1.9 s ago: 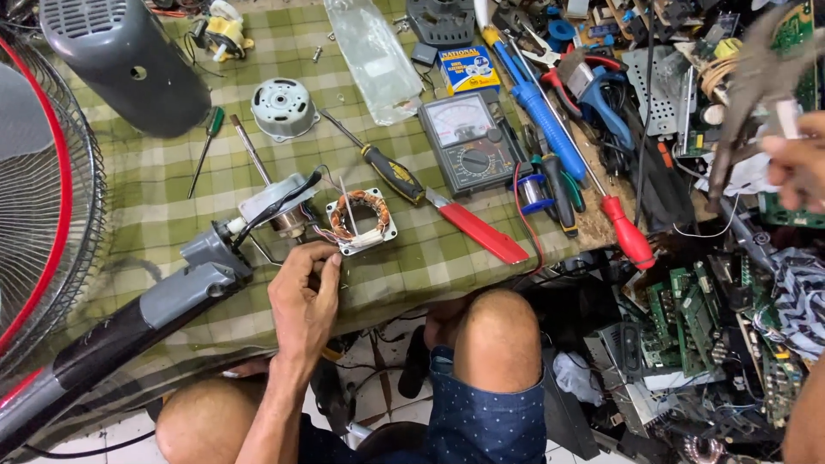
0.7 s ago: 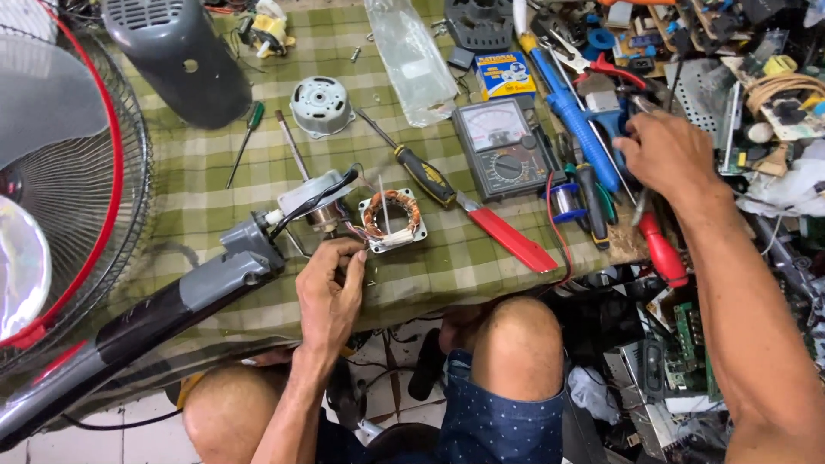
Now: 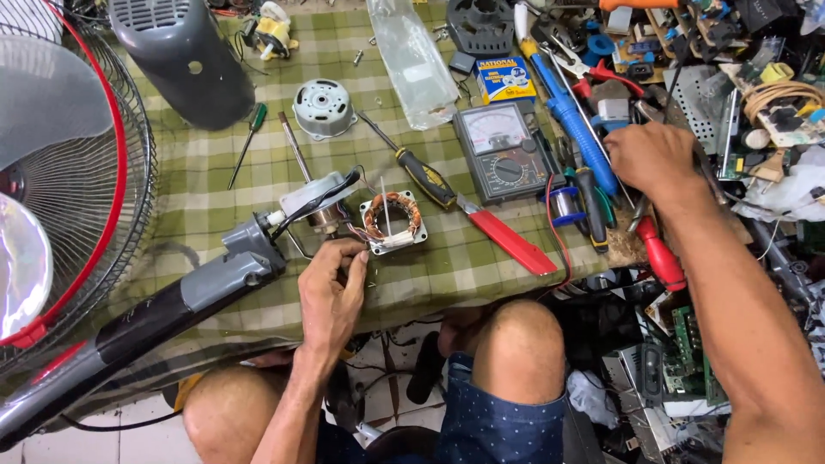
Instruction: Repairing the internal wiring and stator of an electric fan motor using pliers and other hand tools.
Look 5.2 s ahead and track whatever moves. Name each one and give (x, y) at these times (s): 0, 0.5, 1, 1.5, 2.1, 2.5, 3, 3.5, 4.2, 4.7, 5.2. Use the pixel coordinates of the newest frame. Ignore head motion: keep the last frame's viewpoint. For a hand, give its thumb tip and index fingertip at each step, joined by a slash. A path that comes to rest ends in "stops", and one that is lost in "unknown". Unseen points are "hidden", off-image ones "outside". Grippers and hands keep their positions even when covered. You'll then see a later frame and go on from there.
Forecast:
red utility knife: (508, 237) (508, 237) (508, 237) (508, 237) (508, 237) (508, 237) (508, 237) (495, 231) (475, 250) (412, 274) (410, 278)
needle-nose pliers: hidden hidden hidden (452, 230) (453, 230) (412, 284) (487, 238) (500, 208) stops
right hand: (620, 152)/(611, 160) (606, 133)/(627, 139) (624, 141)/(601, 139) (439, 248)/(441, 249) (440, 253)/(445, 258) (406, 302)/(416, 317) (480, 251)/(499, 254) (493, 245)/(509, 230) (476, 265)/(466, 235) (411, 293)/(410, 264) (412, 298)/(408, 269)

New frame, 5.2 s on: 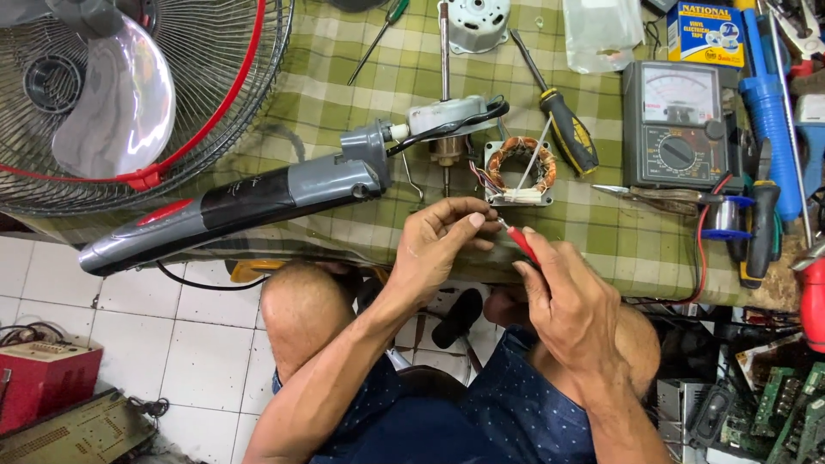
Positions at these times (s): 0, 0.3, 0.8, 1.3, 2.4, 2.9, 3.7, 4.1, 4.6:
red utility knife: (523, 244) (517, 243) (520, 240) (518, 236) (512, 231) (505, 227) (515, 223) stops

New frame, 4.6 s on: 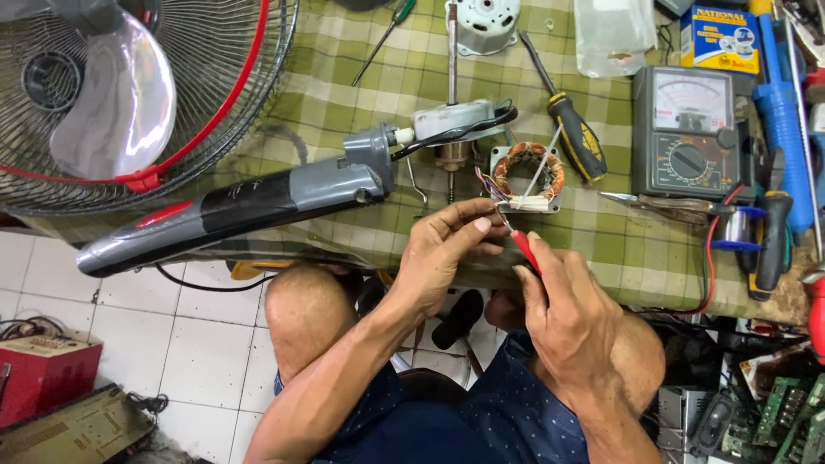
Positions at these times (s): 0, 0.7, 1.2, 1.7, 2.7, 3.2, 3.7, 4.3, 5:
red utility knife: (525, 247) (522, 249) (521, 246) (525, 249) (518, 288) stops
left hand: (490, 222)/(497, 207) (490, 222)/(498, 208) (489, 222)/(497, 207) (489, 221)/(498, 207) (481, 211)/(492, 208) (483, 204)/(489, 212) stops
right hand: (521, 268)/(534, 237) (517, 270)/(531, 237) (515, 271)/(530, 236) (518, 269)/(533, 238) (526, 284)/(515, 253) (531, 277)/(513, 251) stops

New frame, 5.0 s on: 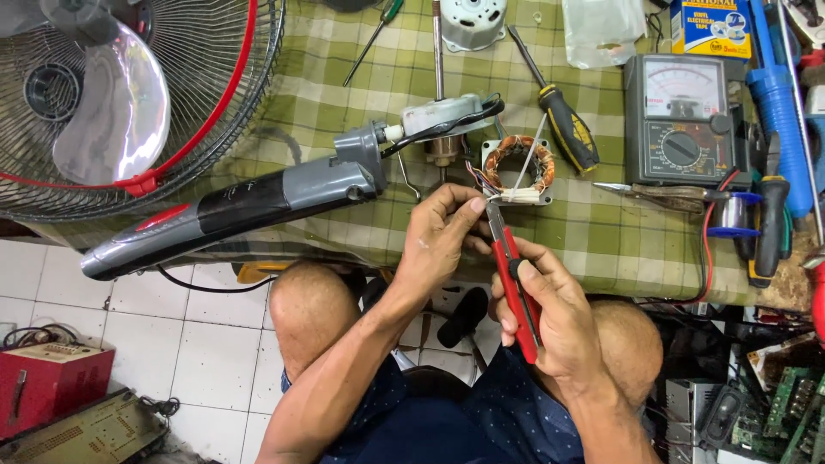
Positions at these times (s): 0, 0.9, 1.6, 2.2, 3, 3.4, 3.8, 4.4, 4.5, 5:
red utility knife: (514, 278) (521, 271) (512, 262) (621, 256) stops
needle-nose pliers: (659, 193) (659, 193) (659, 193) (659, 193) (659, 193) (659, 193) (687, 193) (632, 280) (607, 284) (485, 262)
left hand: (480, 200)/(485, 200) (475, 199)/(486, 198) (478, 203)/(486, 200) (481, 204)/(485, 201) (471, 201)/(480, 201) (475, 211)/(483, 203) (471, 210)/(480, 199) (475, 211)/(481, 194) (475, 209)/(480, 197) (486, 251)/(490, 246)
right hand: (525, 265)/(505, 242) (521, 274)/(523, 241) (499, 270)/(510, 236) (606, 264)/(628, 230) (670, 229)/(684, 208) (729, 243)/(752, 236) (704, 207)/(724, 205) (555, 301)/(559, 332) (517, 291)/(533, 322) (497, 275)/(511, 282)

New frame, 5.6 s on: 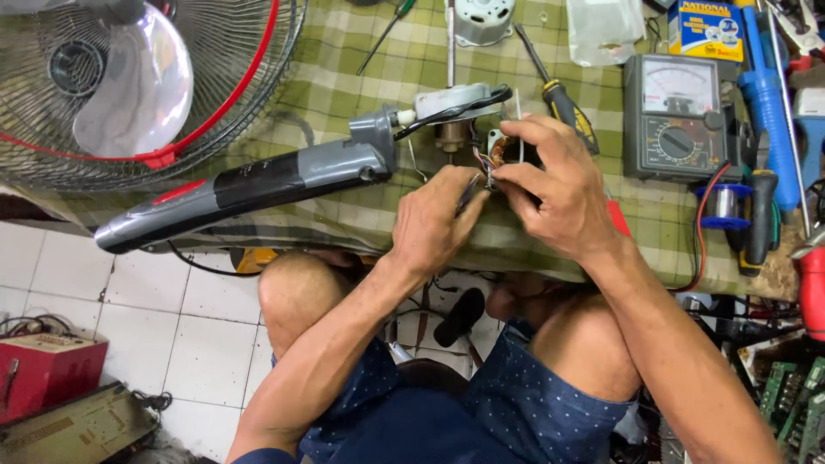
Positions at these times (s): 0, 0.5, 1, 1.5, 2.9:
left hand: (481, 195)/(482, 180) (481, 186)/(483, 178) (483, 186)/(485, 182) (488, 177)/(494, 174) (491, 188)/(484, 174)

